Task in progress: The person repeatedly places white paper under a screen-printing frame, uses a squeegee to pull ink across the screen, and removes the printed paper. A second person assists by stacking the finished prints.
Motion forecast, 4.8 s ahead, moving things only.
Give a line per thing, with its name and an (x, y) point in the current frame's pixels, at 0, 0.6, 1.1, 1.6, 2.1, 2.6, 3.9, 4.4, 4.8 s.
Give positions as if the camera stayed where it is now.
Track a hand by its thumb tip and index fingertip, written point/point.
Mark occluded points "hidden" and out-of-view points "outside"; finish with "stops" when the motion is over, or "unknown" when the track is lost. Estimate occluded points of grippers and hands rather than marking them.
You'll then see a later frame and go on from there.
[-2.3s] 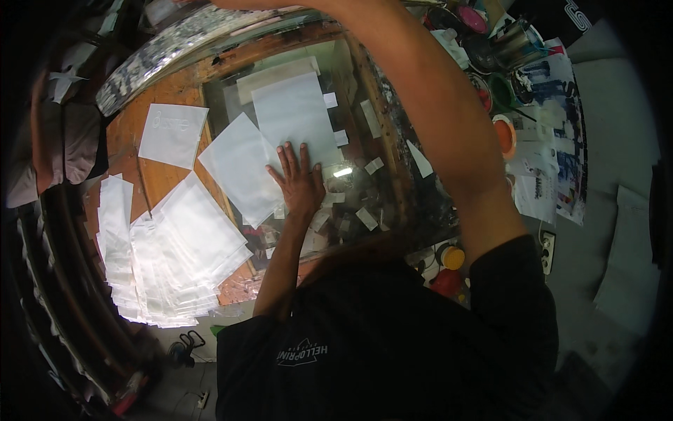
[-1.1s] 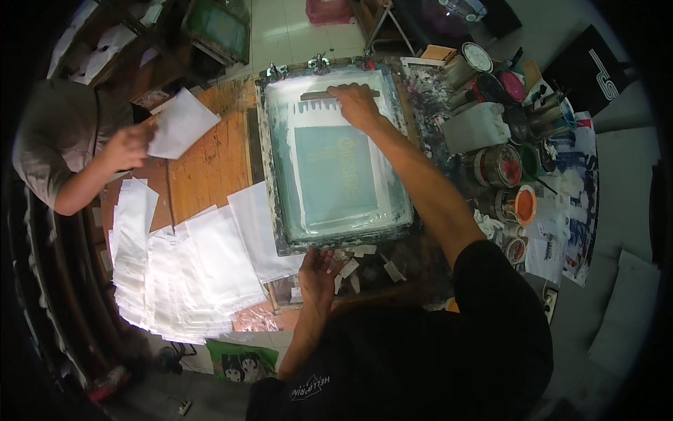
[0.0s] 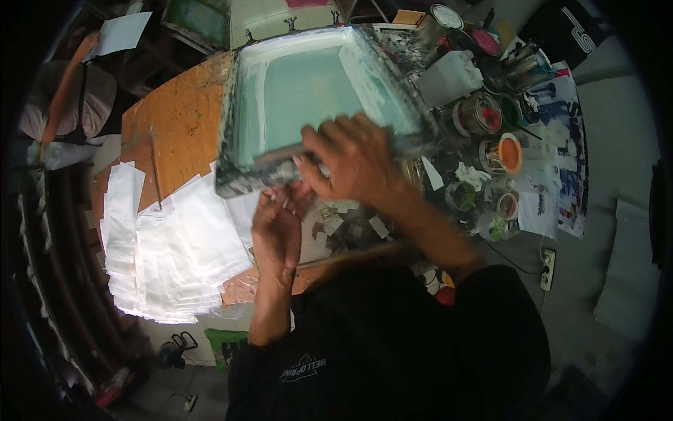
screen-printing frame: (316, 105) (291, 32) (281, 26) (276, 32) (281, 45) (316, 119) (315, 95) (291, 29) (258, 14)
wooden squeegee: (316, 147) (234, 8) (231, 6) (227, 4) (238, 18) (322, 161) (318, 120) outside outside
white paper sheet: hidden (316, 125) (167, 146) (167, 146) (167, 146) (167, 146) (167, 146) (167, 146) hidden
white paper sheet: (240, 213) (240, 213) (251, 183) (327, 111) (334, 121) hidden hidden (308, 88) (127, 184)
left hand: (278, 196)/(282, 187) (270, 110)/(270, 107) (291, 199)/(272, 181) (330, 159)/(316, 139) (322, 171)/(309, 151) (289, 202)/(295, 200) (268, 190)/(268, 183) (274, 105)/(272, 103) (148, 224)/(134, 227)
right hand: (306, 155)/(311, 134) outside/(308, 10) outside outside/(299, 3) (263, 11)/(288, 12) (328, 165)/(309, 144) (293, 144)/(293, 95) outside outside

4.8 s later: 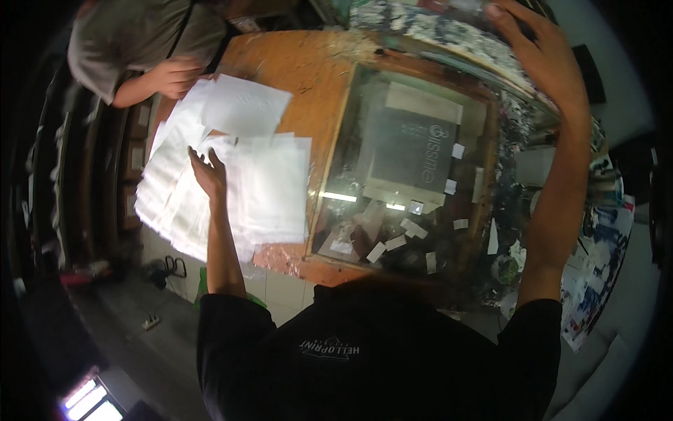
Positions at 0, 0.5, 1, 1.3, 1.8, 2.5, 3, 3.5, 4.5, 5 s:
screen-printing frame: (463, 42) (469, 69) (488, 77) (479, 78) (423, 139) (424, 142) (455, 141) (482, 84) (481, 65) (469, 62)
wooden squeegee: (478, 11) (479, 17) (480, 26) (468, 26) (434, 119) (415, 187) (443, 179) (463, 31) (467, 18) (458, 10)
white paper sheet: (273, 187) (390, 144) (428, 150) (432, 154) hidden hidden hidden (461, 150) (370, 119) (370, 119)
left hand: (215, 154)/(199, 150) (411, 181)/(413, 158) (412, 194)/(411, 170) (412, 195)/(412, 168) (364, 206)/(371, 207) (364, 210)/(373, 208) (368, 196)/(378, 190) (395, 111)/(393, 105) (429, 178)/(424, 154) (417, 195)/(412, 172)
right hand: (491, 12)/(505, 29) (476, 24)/(483, 22) (507, 30)/(500, 45) (491, 40)/(485, 49) (441, 128)/(437, 118) (414, 194)/(409, 181) (426, 180)/(443, 161) (485, 32)/(499, 62) (476, 15)/(487, 37) (494, 23)/(490, 37)

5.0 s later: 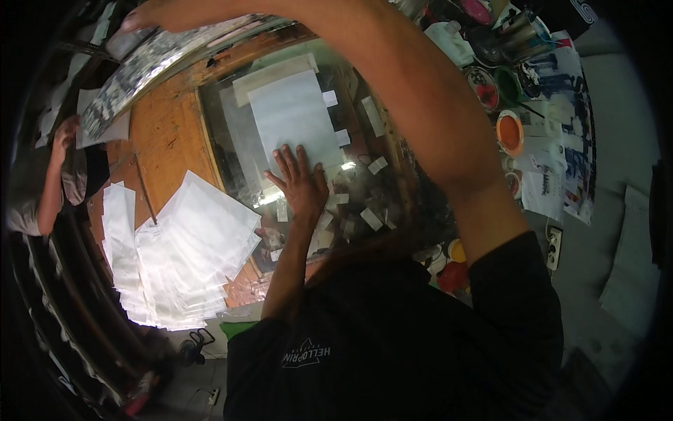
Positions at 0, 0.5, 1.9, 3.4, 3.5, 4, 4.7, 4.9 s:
screen-printing frame: (189, 53) (286, 117) (275, 114) (182, 70) (185, 67) (238, 84) (283, 115) (284, 117)
wooden squeegee: (131, 37) (295, 163) (291, 162) (144, 47) (145, 45) (179, 60) (269, 67) (281, 95)
white paper sheet: (292, 121) hidden hidden (70, 139) stops
white paper sheet: (213, 221) (213, 221) (213, 221) (285, 122) (286, 120) (286, 134) hidden hidden
left hand: (317, 166)/(299, 149) (260, 216)/(274, 200) (254, 217)/(263, 212) (324, 150)/(310, 128) (319, 152)/(303, 132) (308, 176)/(291, 155) (282, 214)/(289, 206) (282, 214)/(291, 205)
right hand: (171, 1)/(196, 6) (287, 166)/(277, 144) (285, 176)/(263, 147) (172, 19)/(204, 32) (175, 15)/(207, 28) (198, 60)/(214, 41) (274, 66)/(262, 64) (290, 102)/(274, 98)

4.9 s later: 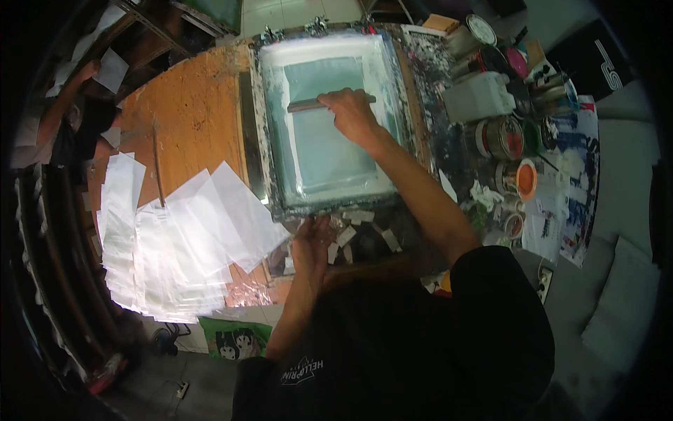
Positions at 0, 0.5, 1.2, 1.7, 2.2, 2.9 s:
screen-printing frame: (328, 124) (335, 127) (345, 65) (336, 39) (308, 43) (354, 122)
wooden squeegee: (330, 102) (344, 190) (279, 8) (264, 4) outside (340, 165)
white paper sheet: hidden hidden (345, 139) (184, 178) stops
white paper sheet: (244, 215) (244, 215) (244, 215) (246, 212) (332, 127) hidden
left hand: (306, 221)/(314, 213) (307, 221)/(314, 214) (291, 104)/(290, 95) (238, 229)/(216, 223) (346, 165)/(329, 143) (300, 224)/(292, 197)
right hand: (338, 111)/(322, 103) (343, 201)/(333, 187) outside/(351, 17) outside outside/(317, 4) (318, 170)/(326, 142)

